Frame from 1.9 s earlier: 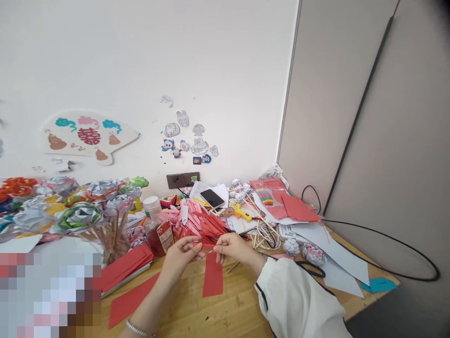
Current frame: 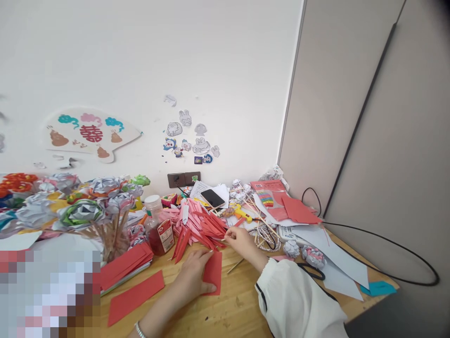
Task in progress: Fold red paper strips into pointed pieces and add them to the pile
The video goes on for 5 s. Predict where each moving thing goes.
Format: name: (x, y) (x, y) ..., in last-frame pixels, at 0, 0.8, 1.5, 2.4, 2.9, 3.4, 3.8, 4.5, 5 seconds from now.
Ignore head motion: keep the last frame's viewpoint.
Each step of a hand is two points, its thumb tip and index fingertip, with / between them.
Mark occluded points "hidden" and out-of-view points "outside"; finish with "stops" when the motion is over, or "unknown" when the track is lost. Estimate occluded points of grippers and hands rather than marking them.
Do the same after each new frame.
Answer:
red paper rectangle: (212, 272) (209, 263) (207, 257) (209, 259) (209, 261) (210, 260) (211, 256) (212, 249) (212, 259)
left hand: (213, 291)/(216, 254) (210, 253)/(209, 258) (218, 265)/(216, 248) (215, 253)/(215, 261) (216, 254)/(216, 263) (218, 254)/(217, 264) (217, 261)/(210, 268) (215, 259)/(209, 266) (212, 251)/(214, 266)
right hand: (226, 238)/(226, 238) (216, 244)/(219, 251) (214, 251)/(214, 251) (213, 244)/(215, 243) (213, 246)/(215, 244) (211, 246)/(216, 245) (216, 239)/(221, 240) (212, 249)/(212, 249) (218, 238)/(216, 241)

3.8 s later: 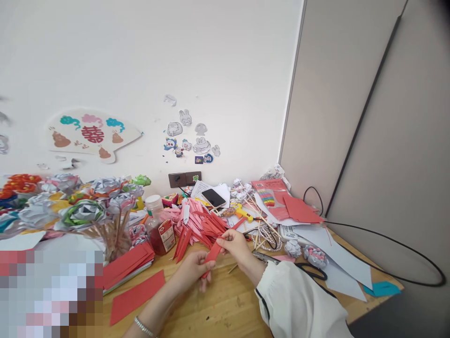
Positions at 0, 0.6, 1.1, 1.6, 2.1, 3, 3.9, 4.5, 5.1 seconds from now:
red paper rectangle: (212, 255) (212, 249) (213, 259) (208, 259) (207, 257) (207, 257) (207, 256) (212, 267) (214, 272)
left hand: (218, 260)/(212, 267) (216, 259)/(210, 266) (213, 250)/(215, 266) (220, 252)/(219, 257) (216, 251)/(212, 257) (212, 250)/(210, 260) (211, 249)/(210, 258) (205, 240)/(214, 251) (211, 245)/(210, 257)
right hand: (217, 239)/(222, 240) (213, 248)/(213, 248) (219, 238)/(217, 241) (216, 240)/(213, 240) (215, 242)/(213, 244) (212, 248)/(215, 254) (210, 251)/(217, 259) (215, 247)/(221, 256) (216, 251)/(222, 259)

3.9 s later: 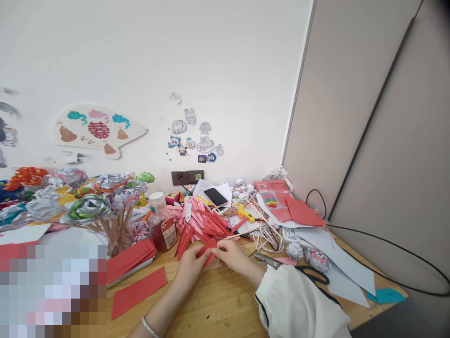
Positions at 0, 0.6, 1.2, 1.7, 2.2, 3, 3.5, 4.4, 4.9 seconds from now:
red paper rectangle: (208, 254) (213, 265) (215, 270) (217, 272) (220, 274) (220, 281) (219, 281) (213, 262) (209, 251)
left hand: (213, 248)/(211, 257) (207, 238)/(215, 249) (213, 244)/(211, 255) (212, 246)/(210, 255) (214, 253)/(213, 258) (216, 257)/(210, 266) (217, 259)/(210, 268) (217, 252)/(212, 263) (211, 247)/(211, 249)
right hand: (211, 250)/(217, 258) (217, 246)/(223, 255) (217, 250)/(223, 258) (217, 249)/(223, 256) (217, 251)/(221, 258) (215, 255)/(221, 262) (213, 256)/(219, 263) (216, 243)/(216, 245) (221, 236)/(217, 246)

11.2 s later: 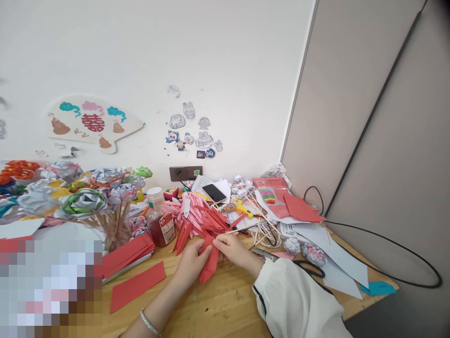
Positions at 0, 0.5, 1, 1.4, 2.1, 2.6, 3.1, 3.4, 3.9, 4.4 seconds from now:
red paper rectangle: (209, 259) (209, 260) (213, 265) (215, 268) (217, 272) (218, 275) (219, 276) (218, 276) (221, 264) (212, 238)
left hand: (215, 246)/(214, 252) (209, 238)/(212, 245) (212, 243)/(213, 249) (213, 244)/(214, 254) (215, 254)/(212, 266) (214, 254)/(210, 266) (217, 265)/(209, 267) (217, 259)/(210, 268) (217, 255)/(210, 261) (207, 239)/(202, 246)
right hand: (214, 240)/(219, 251) (215, 243)/(219, 249) (217, 245)/(220, 252) (217, 249)/(223, 256) (217, 253)/(222, 258) (216, 257)/(222, 261) (217, 259)/(223, 262) (214, 258)/(223, 260) (214, 247)/(214, 252) (223, 233)/(220, 230)

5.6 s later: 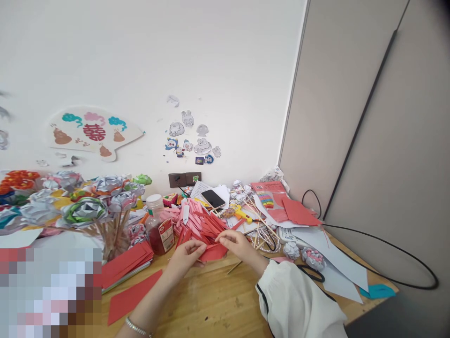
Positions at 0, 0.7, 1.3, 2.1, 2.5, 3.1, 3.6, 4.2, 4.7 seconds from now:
red paper rectangle: (212, 252) (212, 258) (212, 252) (212, 275) (203, 243) (209, 243) (210, 243) (210, 251) (210, 253)
left hand: (209, 247)/(207, 249) (213, 251)/(209, 256) (207, 248)/(210, 250) (218, 265)/(209, 273) (208, 246)/(205, 243) (205, 243)/(205, 240) (201, 243)/(204, 239) (211, 246)/(208, 251) (211, 248)/(207, 256)
right hand: (220, 242)/(215, 242) (214, 253)/(215, 256) (222, 242)/(223, 248) (211, 253)/(211, 256) (212, 249)/(212, 245) (217, 241)/(216, 243) (220, 239)/(213, 237) (215, 247)/(210, 248) (212, 249)/(213, 258)

